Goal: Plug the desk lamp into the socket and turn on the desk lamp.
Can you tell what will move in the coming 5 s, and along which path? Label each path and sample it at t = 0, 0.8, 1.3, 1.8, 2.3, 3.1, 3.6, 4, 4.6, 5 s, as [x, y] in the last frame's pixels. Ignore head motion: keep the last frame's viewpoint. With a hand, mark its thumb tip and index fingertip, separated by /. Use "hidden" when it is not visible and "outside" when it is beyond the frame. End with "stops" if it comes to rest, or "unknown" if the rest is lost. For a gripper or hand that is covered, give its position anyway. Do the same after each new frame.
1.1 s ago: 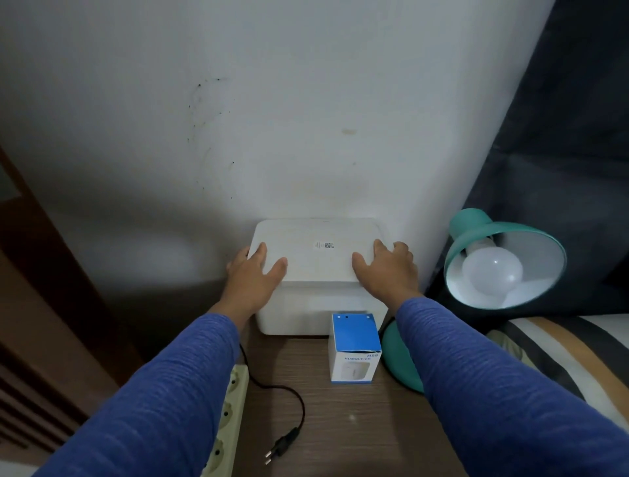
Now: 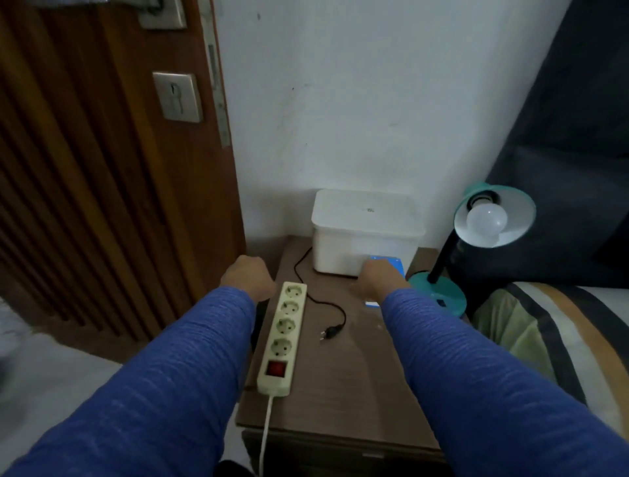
black lamp power plug: [331, 332] [331, 332] [304, 300] [289, 306] stops
left hand: [271, 281]/[252, 277] [298, 345]/[273, 316] [298, 344]/[272, 316] [298, 344]/[272, 316] [298, 344]/[272, 316] [298, 345]/[273, 317] [287, 337]/[273, 332] [309, 291]/[294, 283] [436, 291]/[422, 282] [435, 326]/[421, 293]
right hand: [361, 282]/[365, 281] [336, 331]/[333, 323] [311, 295]/[308, 293] [287, 294]/[291, 295] [282, 298]/[284, 297] [282, 304]/[285, 297] [324, 304]/[339, 298] [381, 301]/[392, 301] [464, 305]/[468, 296] [445, 321]/[448, 300]

